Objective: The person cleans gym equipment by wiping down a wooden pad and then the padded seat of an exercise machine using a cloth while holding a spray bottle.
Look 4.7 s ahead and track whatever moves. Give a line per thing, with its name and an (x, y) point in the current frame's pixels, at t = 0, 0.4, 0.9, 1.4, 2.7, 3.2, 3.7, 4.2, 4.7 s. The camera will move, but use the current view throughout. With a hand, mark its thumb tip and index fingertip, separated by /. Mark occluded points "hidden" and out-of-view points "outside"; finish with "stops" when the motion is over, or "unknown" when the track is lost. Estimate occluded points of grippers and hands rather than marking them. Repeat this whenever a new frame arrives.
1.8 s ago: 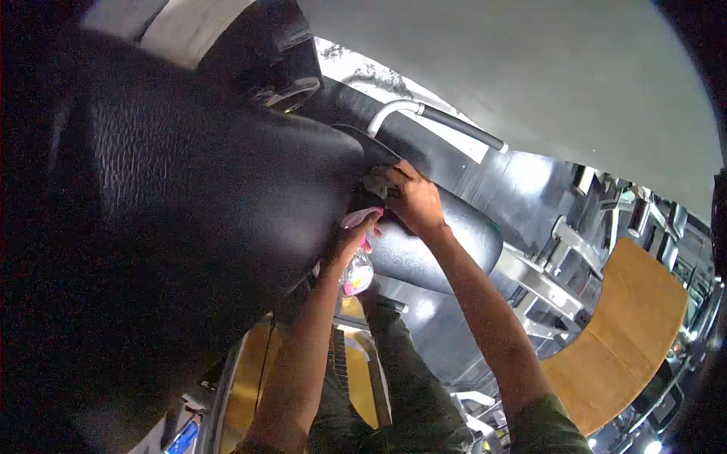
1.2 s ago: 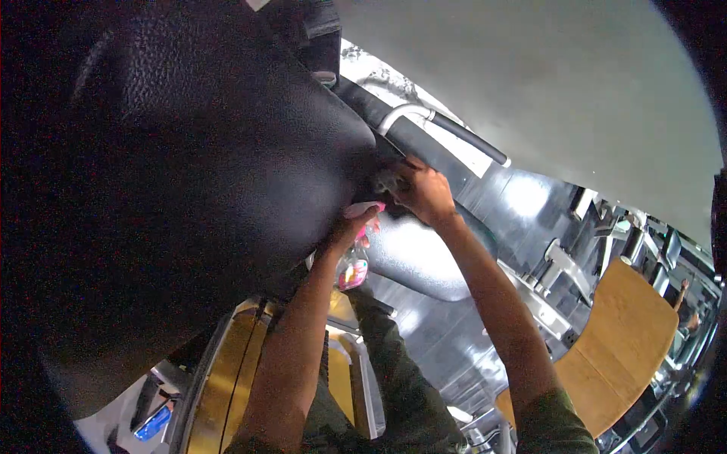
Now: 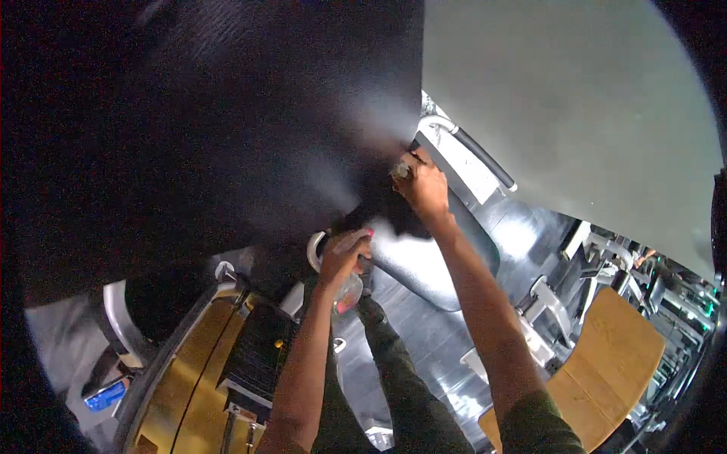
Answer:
clear spray bottle with pink trigger: (349, 278) (323, 294) (309, 313) (286, 317) (254, 310) (250, 311) (261, 313) (258, 319) (254, 312)
small gray cleaning cloth: (402, 170) (391, 190) (375, 206) (344, 227) (303, 226) (284, 172) (329, 244) (295, 202) (303, 231)
left hand: (368, 240)/(370, 235) (333, 260)/(336, 254) (313, 281)/(317, 274) (287, 282)/(292, 273) (248, 278)/(256, 276) (247, 281)/(256, 281) stops
right hand: (397, 179)/(400, 163) (391, 198)/(389, 180) (369, 213)/(372, 193) (346, 236)/(345, 221) (308, 235)/(301, 209) (284, 184)/(289, 163) (332, 255)/(329, 236) (294, 199)/(295, 194) (309, 234)/(311, 234)

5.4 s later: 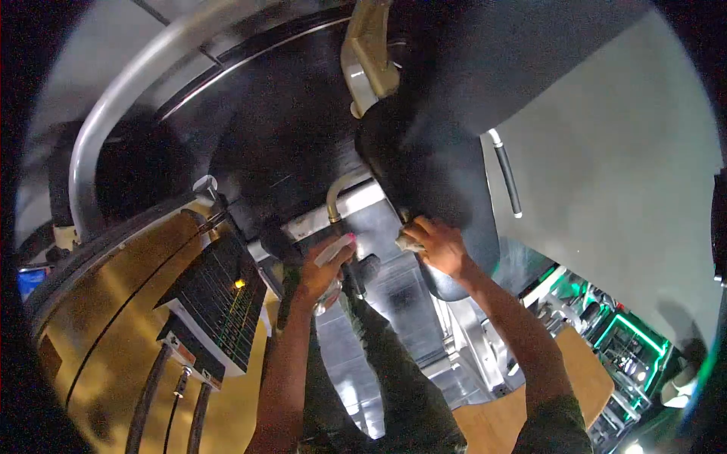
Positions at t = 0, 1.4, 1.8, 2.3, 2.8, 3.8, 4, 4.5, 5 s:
clear spray bottle with pink trigger: (329, 278) (408, 227) (430, 213) (432, 208) (438, 206) (440, 208) (438, 211) (430, 214) (397, 246)
small gray cleaning cloth: (409, 241) (463, 209) (475, 203) (495, 196) (493, 174) (491, 171) (503, 211) (491, 216) (483, 204)
left hand: (350, 246)/(352, 241) (438, 182)/(436, 190) (450, 160)/(451, 173) (446, 155)/(445, 171) (447, 153)/(444, 168) (453, 154)/(446, 170) (454, 153)/(447, 172) (453, 157)/(446, 171) (416, 186)/(414, 197)
right hand: (417, 246)/(407, 231) (464, 215)/(467, 206) (475, 209)/(480, 196) (492, 199)/(499, 192) (496, 173)/(490, 173) (492, 173)/(492, 172) (501, 210)/(504, 208) (487, 221)/(497, 212) (481, 209)/(490, 198)

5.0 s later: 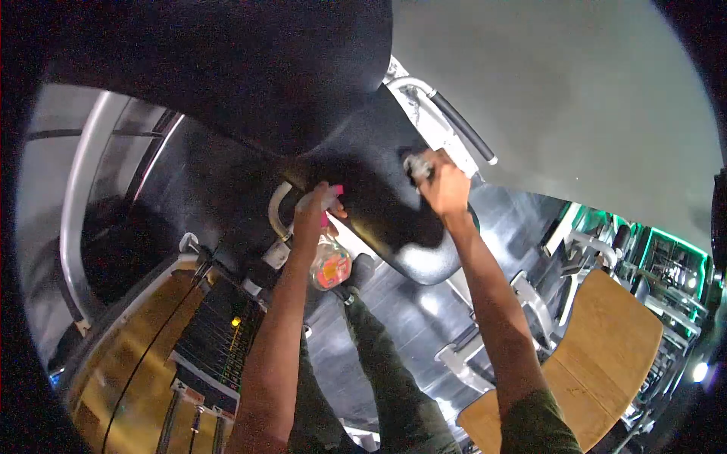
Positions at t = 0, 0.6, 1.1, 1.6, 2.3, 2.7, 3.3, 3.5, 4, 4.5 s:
clear spray bottle with pink trigger: (331, 250) (313, 277) (296, 295) (270, 304) (274, 305) (306, 301) (356, 248) (364, 236) (378, 217) (387, 209)
small gray cleaning cloth: (418, 168) (390, 199) (359, 238) (327, 227) (391, 279) (398, 270) (414, 247) (402, 203) (418, 197) (427, 174)
left hand: (323, 181)/(337, 191) (311, 219)/(328, 225) (290, 241)/(311, 246) (260, 251)/(282, 255) (258, 254)/(280, 257) (301, 246)/(320, 250) (372, 186)/(381, 200) (377, 172)/(385, 186) (397, 151)/(400, 172) (391, 140)/(397, 159)
right hand: (417, 174)/(424, 158) (396, 208)/(398, 188) (359, 248)/(359, 236) (336, 232)/(331, 221) (389, 271)/(382, 261) (407, 273)/(395, 257) (416, 254)/(415, 236) (406, 214)/(408, 194) (418, 205)/(422, 188) (428, 181)/(436, 167)

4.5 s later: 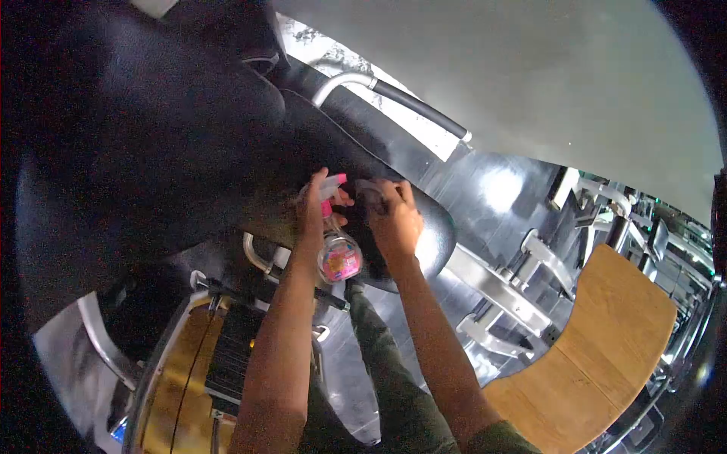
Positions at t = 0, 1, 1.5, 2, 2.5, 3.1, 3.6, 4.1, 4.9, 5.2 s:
clear spray bottle with pink trigger: (337, 243) (337, 239) (340, 239) (341, 241) (338, 245) (341, 285) (344, 321) (329, 330) (323, 329) (319, 334)
small gray cleaning cloth: (370, 196) (400, 156) (445, 195) (467, 219) (440, 230) (432, 253) (400, 260) (392, 272) (363, 286) (399, 303)
left hand: (322, 169)/(339, 182) (321, 170)/(338, 185) (324, 168)/(340, 187) (326, 168)/(340, 184) (327, 170)/(340, 190) (330, 223)/(344, 227) (341, 272)/(354, 272) (322, 287)/(337, 281) (316, 282)/(328, 280) (301, 288)/(320, 283)
right hand: (373, 205)/(379, 185) (396, 158)/(407, 154) (439, 199)/(439, 195) (458, 217)/(466, 217) (434, 236)/(446, 220) (430, 260)/(440, 241) (405, 267)/(409, 250) (394, 283)/(395, 266) (367, 294)/(359, 281) (401, 307)/(397, 297)

